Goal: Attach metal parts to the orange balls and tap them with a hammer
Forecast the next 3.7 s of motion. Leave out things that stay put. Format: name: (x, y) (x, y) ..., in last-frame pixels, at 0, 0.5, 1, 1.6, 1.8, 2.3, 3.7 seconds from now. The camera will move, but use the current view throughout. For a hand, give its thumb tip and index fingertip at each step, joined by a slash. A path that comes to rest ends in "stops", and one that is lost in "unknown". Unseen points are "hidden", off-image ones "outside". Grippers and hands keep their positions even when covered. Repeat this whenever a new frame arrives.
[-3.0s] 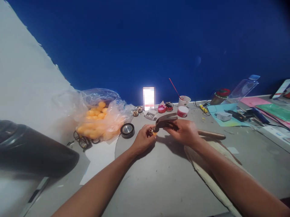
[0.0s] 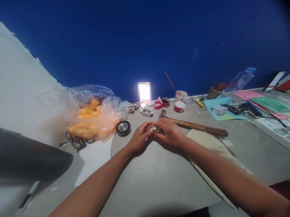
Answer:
wooden-handled claw hammer: (190, 125) (190, 125) (191, 125) (190, 118) (190, 119) (190, 119) (188, 121)
orange ball with metal parts: (155, 129) (155, 133) (157, 133) (150, 125) (148, 124) (145, 127) (146, 128)
left hand: (155, 129)/(156, 125) (150, 127)/(151, 123) (156, 139)/(161, 131) (149, 122)/(149, 121) (148, 122)/(150, 120) (147, 123)/(146, 124) (149, 122)/(150, 124)
right hand: (154, 132)/(151, 127) (163, 127)/(154, 122) (168, 123)/(165, 117) (171, 118)/(171, 117) (172, 118)/(171, 117) (171, 118)/(171, 117) (150, 108)/(149, 108)

